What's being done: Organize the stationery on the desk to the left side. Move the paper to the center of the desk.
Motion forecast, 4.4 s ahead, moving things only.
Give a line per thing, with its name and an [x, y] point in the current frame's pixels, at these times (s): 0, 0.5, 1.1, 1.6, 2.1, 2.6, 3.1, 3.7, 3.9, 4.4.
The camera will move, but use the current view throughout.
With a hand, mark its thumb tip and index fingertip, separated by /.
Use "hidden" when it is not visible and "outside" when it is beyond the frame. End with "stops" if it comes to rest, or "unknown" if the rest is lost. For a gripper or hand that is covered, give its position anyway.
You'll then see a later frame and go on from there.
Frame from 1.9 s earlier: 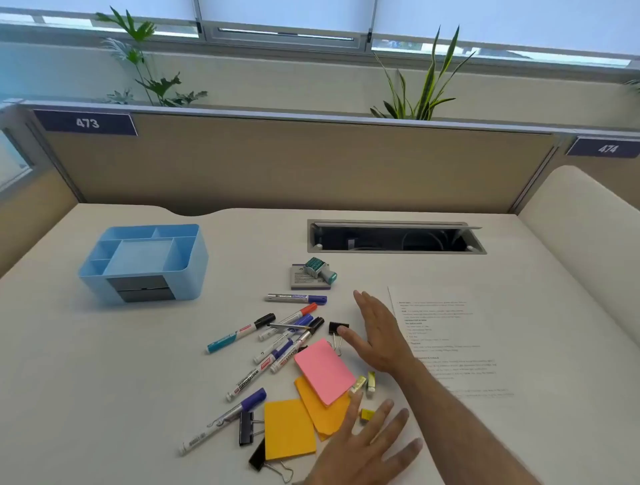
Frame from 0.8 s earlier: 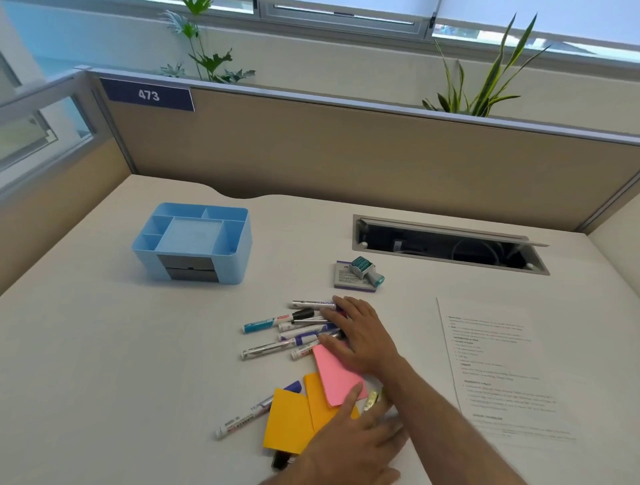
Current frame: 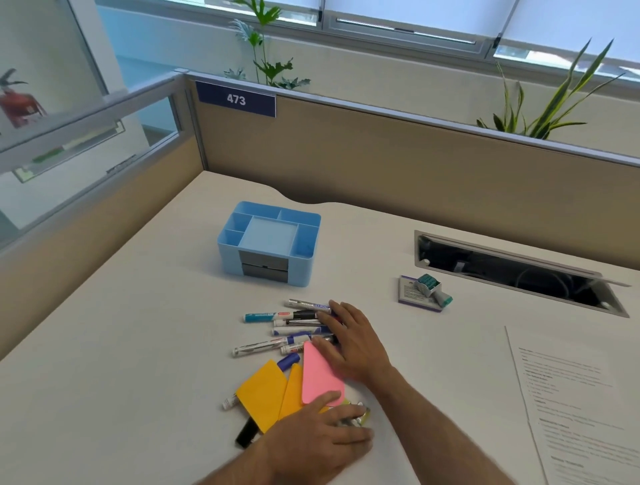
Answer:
printed paper sheet: [580, 410] [580, 410] [580, 410] [580, 410] [580, 410] [556, 421] [517, 416] [432, 405] [418, 404] [405, 402]
pink sticky notes: [321, 374] [270, 359] [247, 342] [246, 336] [237, 338] stops
orange sticky notes: [294, 393] [243, 375] [217, 362] [219, 369] [220, 376] stops
yellow-orange sticky notes: [263, 394] [216, 375] [200, 355] [198, 351] [189, 343] stops
grey marker with blue cap: [309, 305] [262, 294] [240, 289] [248, 293] stops
white marker with red cap: [295, 323] [249, 310] [224, 303] [235, 302] stops
teal and white marker with black cap: [280, 316] [231, 303] [207, 297] stops
white marker with blue cap: [299, 330] [251, 318] [227, 311] [234, 311] stops
white marker with black cap: [300, 346] [247, 333] [250, 322] [252, 313] stops
whiteboard marker with blue cap: [270, 345] [220, 330] [192, 328] stops
thick grey marker with blue cap: [258, 382] [209, 367] [170, 373] [167, 376] stops
black binder clip: [247, 433] [190, 409] [167, 389] [166, 390] [173, 392] stops
eraser in teal and yellow sleeve: [360, 414] [304, 394] [276, 373] stops
thin silver pen: [304, 322] [255, 310] [230, 306] stops
left hand: [334, 474]/[352, 452] [289, 425]/[301, 416] [264, 414]/[283, 396] [276, 411]/[289, 381] [404, 371]/[399, 339] [562, 471]/[540, 403] [522, 476]/[496, 402] [407, 476]/[392, 411] [386, 469]/[376, 403] [370, 461]/[367, 397]
right hand: [314, 336]/[318, 312] [267, 321]/[273, 299] [247, 315]/[251, 292] [298, 329]/[301, 302] [453, 373]/[459, 351] [577, 437]/[599, 424] [541, 437]/[561, 417] [486, 419]/[492, 400] [476, 423]/[483, 397] [464, 432]/[474, 401]

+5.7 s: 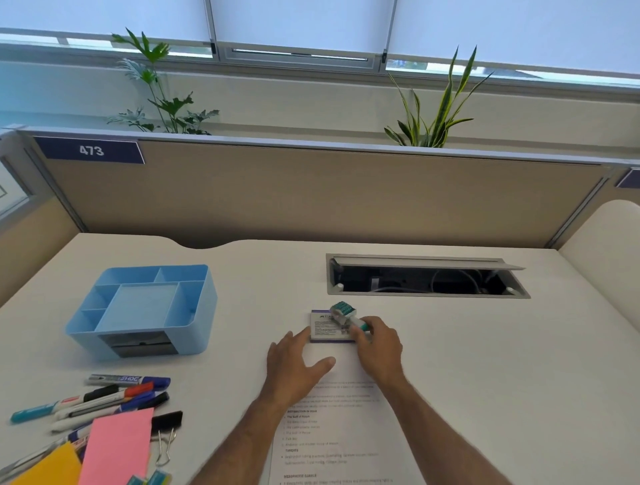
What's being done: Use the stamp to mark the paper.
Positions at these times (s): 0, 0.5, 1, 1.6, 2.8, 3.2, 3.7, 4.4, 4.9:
teal and grey stamp: [348, 317] [363, 313] [363, 278] [340, 303] [325, 315] [325, 313] [326, 314] [348, 324] [379, 473]
ink pad with hinged lid: [330, 327] [332, 326] [333, 321] [326, 322] [323, 318] [321, 318] [321, 317] [332, 323] [332, 323]
left hand: [332, 352]/[306, 322] [333, 348]/[310, 318] [337, 322]/[307, 287] [334, 333]/[315, 303] [330, 330]/[317, 307] [330, 331]/[316, 304] [330, 333]/[316, 304] [345, 382]/[325, 340] outside/[337, 421]
right hand: [352, 324]/[359, 322] [365, 321]/[369, 323] [368, 284]/[371, 288] [331, 295]/[338, 299] [322, 308]/[330, 314] [323, 301]/[331, 307] [323, 305]/[331, 309] [342, 321]/[351, 324] [378, 469]/outside

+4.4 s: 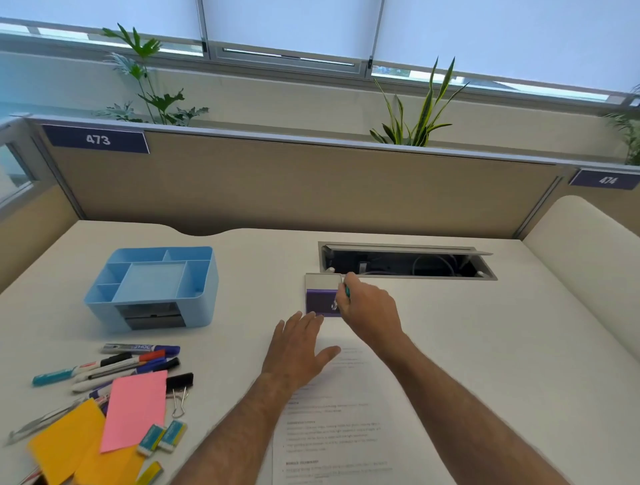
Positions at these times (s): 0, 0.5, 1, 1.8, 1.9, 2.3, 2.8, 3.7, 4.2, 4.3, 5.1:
teal and grey stamp: [342, 295] [371, 411] outside outside outside outside outside outside [400, 333] [394, 321] [359, 264]
left hand: [340, 345]/[321, 312] [353, 435]/[333, 378] outside/[337, 413] outside/[337, 415] outside/[337, 416] outside/[337, 416] outside/[337, 416] outside/[337, 412] [335, 374]/[315, 348] [326, 354]/[306, 331] [319, 312]/[304, 295]
right hand: [338, 291]/[345, 294] [369, 405]/[380, 418] outside outside outside outside outside [411, 481]/outside [402, 340]/[407, 335] [394, 326]/[394, 325] [361, 271]/[353, 280]

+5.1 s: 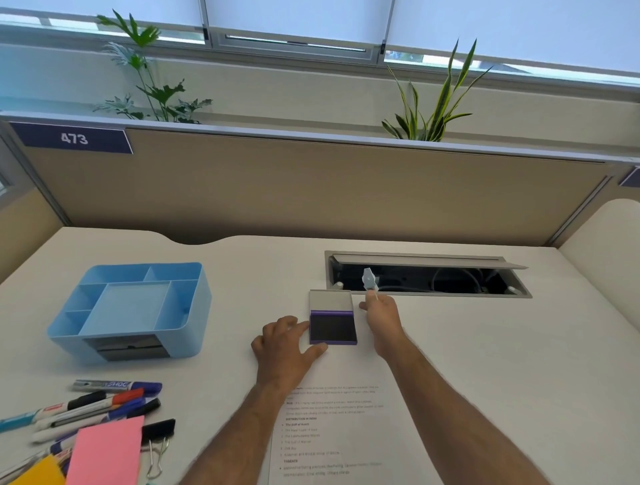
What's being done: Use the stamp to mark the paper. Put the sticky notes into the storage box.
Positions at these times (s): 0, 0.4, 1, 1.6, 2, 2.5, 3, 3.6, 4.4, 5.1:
teal and grey stamp: [371, 283] [368, 284] [366, 305] [340, 324] stops
pink sticky notes: [106, 454] [106, 454] [106, 454] [106, 454] [106, 454] [106, 454] [115, 459] [105, 445] [130, 277] [74, 290]
left hand: [324, 341]/[307, 317] [319, 337]/[307, 319] [328, 350]/[303, 320] [324, 374]/[295, 321] [313, 369]/[290, 325] [225, 396]/[206, 358] [122, 435]/[81, 417] [113, 406]/[107, 398] outside/[84, 456] [78, 470]/[67, 462]
right hand: [373, 291]/[364, 302] [370, 293]/[361, 301] [366, 311]/[367, 316] [341, 333]/[350, 326] [333, 338]/[350, 315] [244, 409]/[261, 363] [231, 433]/[258, 376] [194, 421]/[215, 366] [189, 263]/[174, 258] [187, 272]/[180, 257]

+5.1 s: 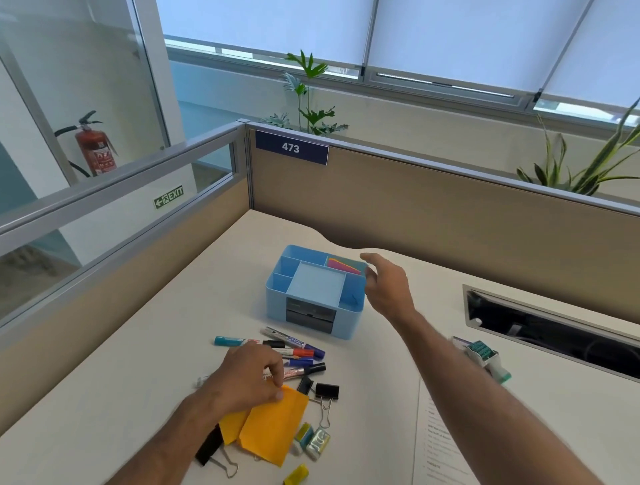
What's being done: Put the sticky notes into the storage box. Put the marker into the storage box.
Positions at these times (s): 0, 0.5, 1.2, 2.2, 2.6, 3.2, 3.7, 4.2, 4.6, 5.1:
orange sticky notes: [274, 424] [306, 309] [355, 262] hidden hidden [349, 263] stops
yellow-orange sticky notes: [232, 425] [232, 425] [262, 372] [342, 262] [345, 262] stops
grey marker with blue cap: [293, 342] [293, 342] [293, 342] [293, 342] [308, 344] [322, 304] [370, 259] [365, 283] [351, 297] [351, 297]
white marker with red cap: [288, 352] [288, 352] [288, 352] [288, 352] [288, 352] [288, 352] [288, 352] [294, 357] [295, 361] [299, 361]
left hand: [285, 393]/[282, 384] [285, 314]/[280, 299] [265, 395]/[242, 353] [291, 326]/[292, 315] [303, 339]/[307, 329] [324, 316]/[317, 303] [303, 335]/[301, 319] [303, 356]/[304, 346] [304, 366]/[309, 348] [314, 357]/[314, 346]
right hand: [370, 269]/[365, 255] [320, 310]/[325, 295] [375, 259]/[361, 245] [353, 258]/[343, 251] [363, 264]/[347, 254] [333, 285]/[336, 270] [373, 257]/[386, 241] [360, 290]/[361, 277] [357, 298]/[367, 278] [343, 317]/[354, 292]

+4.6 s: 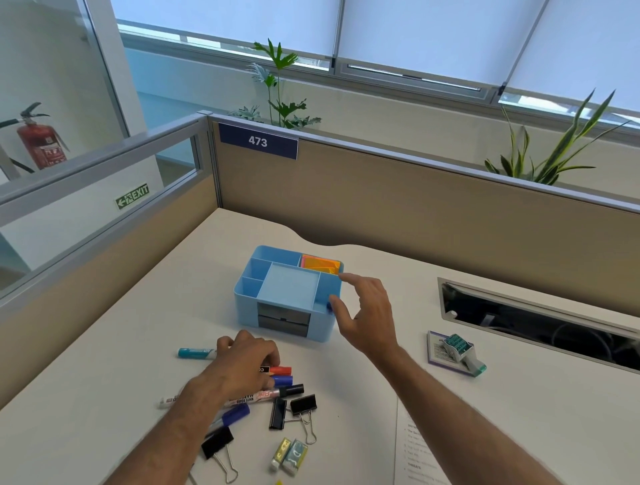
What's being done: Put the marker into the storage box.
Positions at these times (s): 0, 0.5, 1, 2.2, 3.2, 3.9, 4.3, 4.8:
white marker with red cap: [268, 370] [272, 371] [276, 359] [331, 303] hidden hidden hidden hidden
teal and white marker with black cap: [210, 354] [210, 354] [210, 354] [221, 353] [344, 299] [327, 301] [326, 303] [325, 306]
white marker with blue cap: [272, 381] [272, 381] [272, 381] [272, 381] [262, 383] [267, 360] [299, 324] [342, 301]
left hand: [278, 374]/[283, 355] [288, 364]/[288, 353] [294, 361]/[292, 346] [216, 352]/[224, 339] [273, 384]/[275, 368] [284, 361]/[284, 350] [313, 336]/[305, 320] [273, 412]/[278, 385]
right hand: [331, 300]/[340, 278] [316, 321]/[327, 294] [311, 331]/[320, 304] [328, 314]/[334, 302] [350, 294]/[355, 272] [327, 304]/[328, 284] [306, 323]/[310, 298] [354, 291]/[363, 282]

